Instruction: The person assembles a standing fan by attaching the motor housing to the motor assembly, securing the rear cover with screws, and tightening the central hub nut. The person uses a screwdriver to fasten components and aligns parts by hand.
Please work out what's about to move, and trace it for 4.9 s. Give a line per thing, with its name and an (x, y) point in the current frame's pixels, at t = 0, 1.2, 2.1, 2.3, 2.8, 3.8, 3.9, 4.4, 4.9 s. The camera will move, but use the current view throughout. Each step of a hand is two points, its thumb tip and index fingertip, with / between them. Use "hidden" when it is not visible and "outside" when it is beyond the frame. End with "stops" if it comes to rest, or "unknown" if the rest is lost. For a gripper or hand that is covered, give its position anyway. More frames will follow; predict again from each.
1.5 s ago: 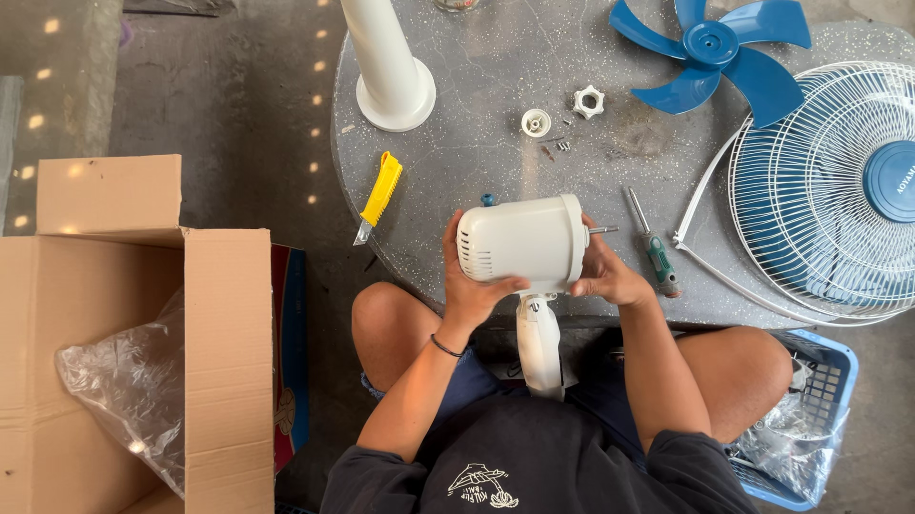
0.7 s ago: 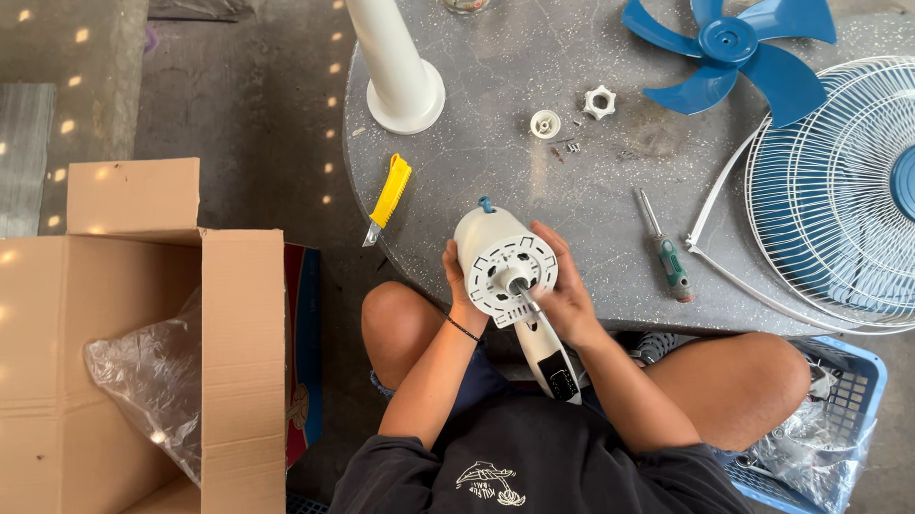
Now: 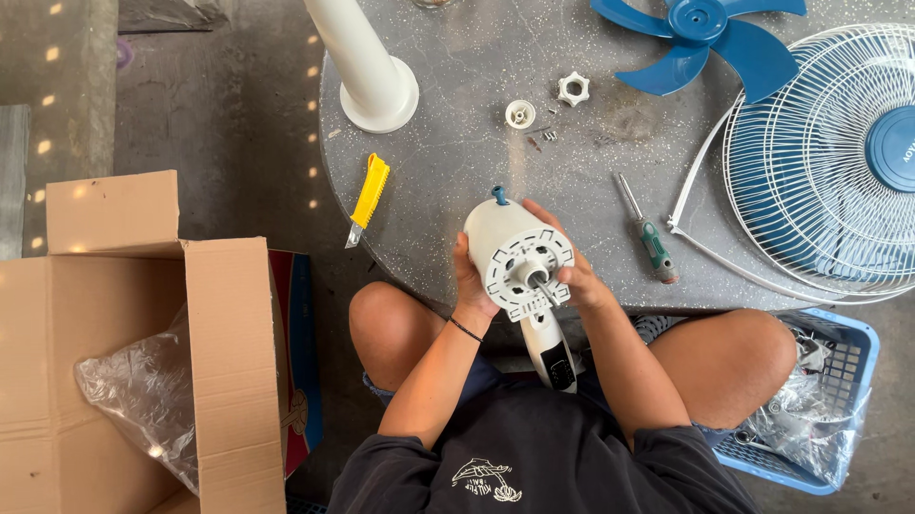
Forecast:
white fan motor housing with control neck: (520, 264) (555, 249) (558, 248) (556, 248) (569, 250) (568, 247) (569, 246) (563, 250) (561, 251)
left hand: (456, 238)/(506, 222) (543, 242)/(537, 195) (562, 249)/(555, 202) (560, 245)/(554, 206) (557, 241)/(561, 204) (556, 283)/(525, 198) (558, 281)/(525, 200) (552, 278)/(521, 201) (551, 303)/(513, 204)
right hand: (556, 276)/(527, 205) (593, 233)/(563, 185) (566, 237)/(539, 192) (568, 229)/(540, 197) (588, 215)/(565, 205) (608, 266)/(592, 198) (609, 266)/(592, 197) (597, 295)/(593, 205) (591, 290)/(591, 215)

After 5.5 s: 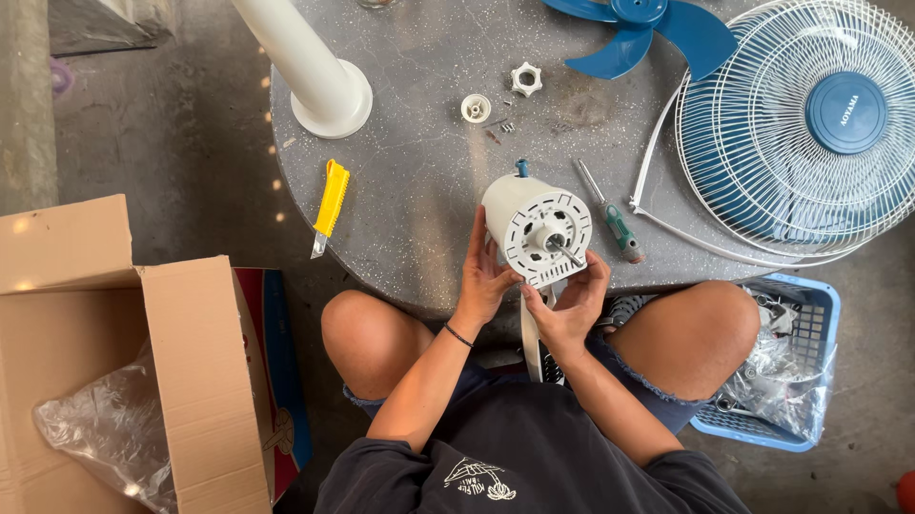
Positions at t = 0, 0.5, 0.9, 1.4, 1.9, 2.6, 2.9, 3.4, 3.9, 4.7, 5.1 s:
white fan motor housing with control neck: (539, 237) (547, 235) (548, 233) (547, 242) (544, 240) (539, 237) (536, 238) (536, 238) (517, 234) (464, 222) (465, 233)
left hand: (521, 278)/(481, 207) (528, 279)/(489, 208) (516, 255)/(495, 188) (554, 196)/(588, 196) (528, 178)/(572, 170) (527, 260)/(484, 187) (519, 262)/(487, 180) (515, 245)/(497, 182) (503, 238)/(471, 184) (451, 264)/(407, 229) (467, 264)/(416, 225)
right hand: (524, 286)/(585, 250) (528, 282)/(594, 248) (534, 278)/(596, 247) (523, 276)/(588, 242) (591, 233)/(577, 209) (593, 220)/(534, 175) (589, 221)/(541, 176) (592, 211)/(541, 178) (518, 317)/(531, 268) (477, 293)/(490, 248) (483, 306)/(499, 266)

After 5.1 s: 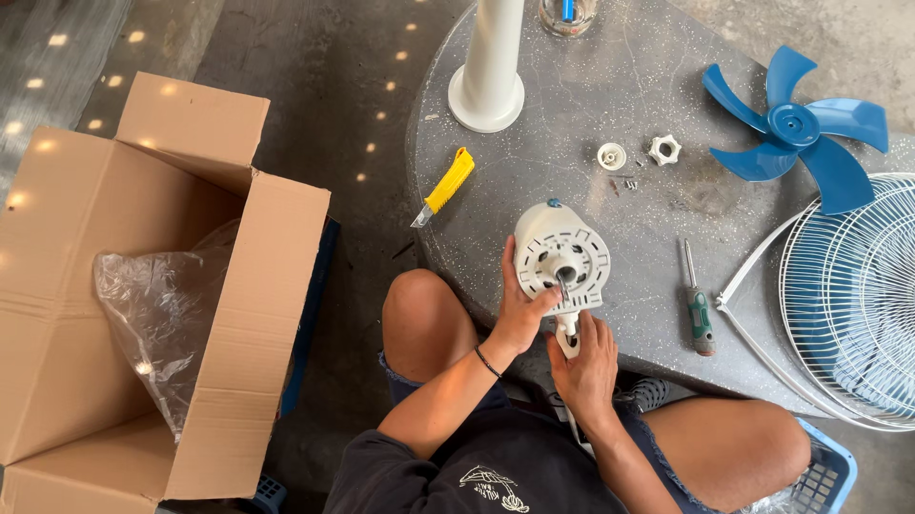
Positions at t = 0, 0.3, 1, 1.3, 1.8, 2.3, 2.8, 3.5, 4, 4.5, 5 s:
white fan motor housing with control neck: (560, 264) (575, 273) (610, 285) (638, 283) (661, 272) (649, 301) (644, 306) (642, 309) (639, 307) stops
left hand: (557, 292)/(513, 240) (572, 303)/(530, 244) (599, 318)/(552, 248) (614, 321)/(589, 243) (647, 284)/(632, 212) (630, 315)/(611, 265) (613, 321)/(592, 266) (644, 366)/(622, 293) (630, 351)/(582, 282) stops
right hand: (549, 338)/(580, 306) (561, 349)/(587, 320) (634, 299)/(639, 247) (652, 292)/(660, 237) (664, 278)/(661, 227) (699, 312)/(685, 251) (694, 320)/(671, 264) (691, 310)/(676, 266) (687, 309)/(676, 269) (681, 305)/(675, 268) (677, 302)/(673, 266)

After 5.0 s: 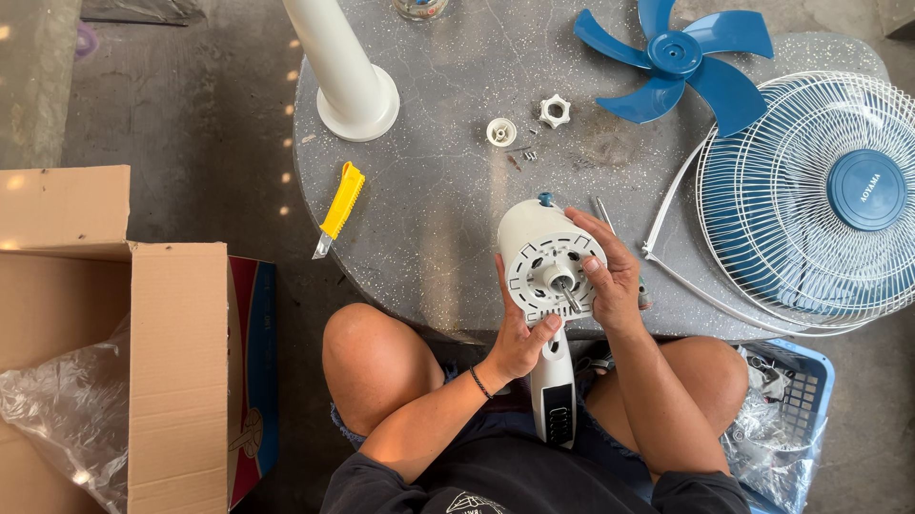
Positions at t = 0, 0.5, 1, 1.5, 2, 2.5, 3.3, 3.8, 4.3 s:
white fan motor housing with control neck: (549, 270) (534, 275) (478, 278) (494, 285) (435, 259) (395, 177) (447, 204) (471, 203) (496, 225)
small metal screw: hidden hidden (703, 220) (615, 247) (742, 216) (759, 227) (532, 132) (529, 152) (570, 230)
left hand: (554, 318)/(498, 257) (543, 315)/(477, 269) (491, 308)/(483, 289) (505, 331)/(517, 314) (449, 293)/(473, 289) (390, 215)/(425, 223) (449, 232)/(449, 210) (467, 237)/(418, 190) (488, 266)/(442, 208)
right hand: (584, 258)/(576, 223) (568, 260)/(558, 222) (701, 233)/(707, 210) (620, 252)/(618, 232) (765, 222)/(765, 213) (779, 230)/(784, 221) (551, 155)/(535, 135) (539, 162)/(536, 151) (582, 226)/(581, 221)

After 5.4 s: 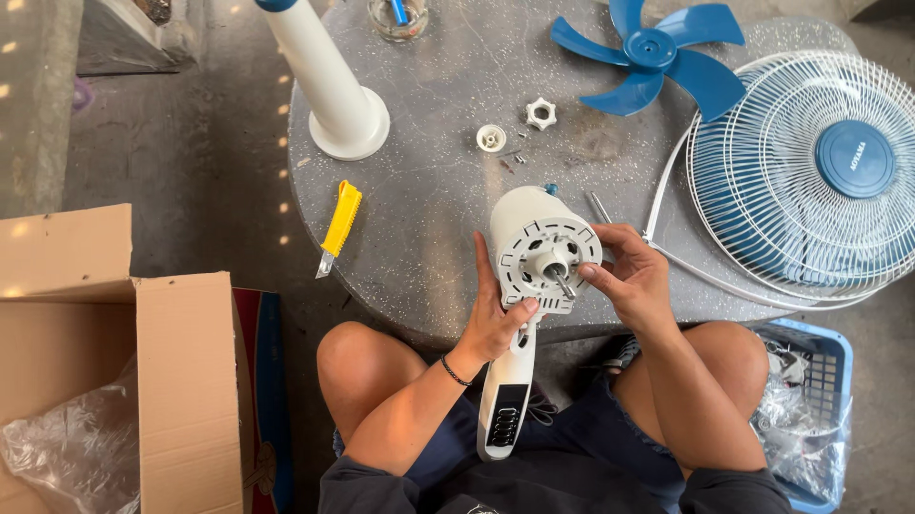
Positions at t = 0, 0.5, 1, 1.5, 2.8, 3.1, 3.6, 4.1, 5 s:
white fan motor housing with control neck: (543, 257) (540, 261) (538, 263) (539, 262) (530, 256) stops
right hand: (581, 270)/(586, 234) (580, 268)/(584, 235) (579, 269)/(583, 236) (579, 270)/(583, 238) (569, 253)/(560, 238) (563, 259)/(554, 240) (576, 247)/(553, 231) (564, 245)/(553, 234) (551, 244)/(550, 232)

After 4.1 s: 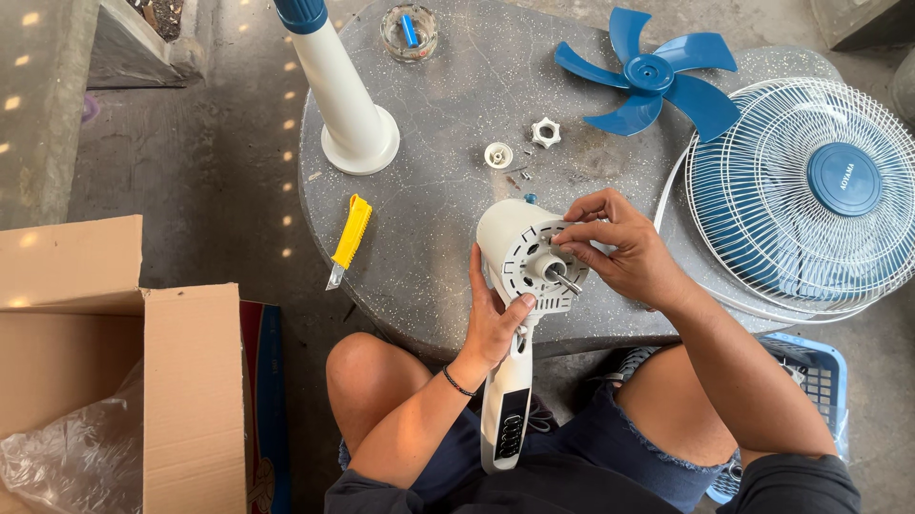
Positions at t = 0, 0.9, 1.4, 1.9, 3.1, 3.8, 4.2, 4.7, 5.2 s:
white fan motor housing with control neck: (529, 264) (525, 262) (524, 261) (525, 261) (525, 263) (523, 263) (523, 260) (521, 262) (511, 256)
small metal screw: (552, 240) (546, 240) (549, 237) (545, 240) (549, 246) (545, 246) (544, 241) (545, 242) (534, 222)
right hand: (565, 253)/(555, 243) (553, 253)/(552, 241) (560, 254)/(554, 241) (559, 251)/(547, 243) (562, 262)/(552, 247) (562, 261)/(554, 250) (557, 256)/(553, 245) (554, 254)/(554, 243) (541, 232)/(543, 220)

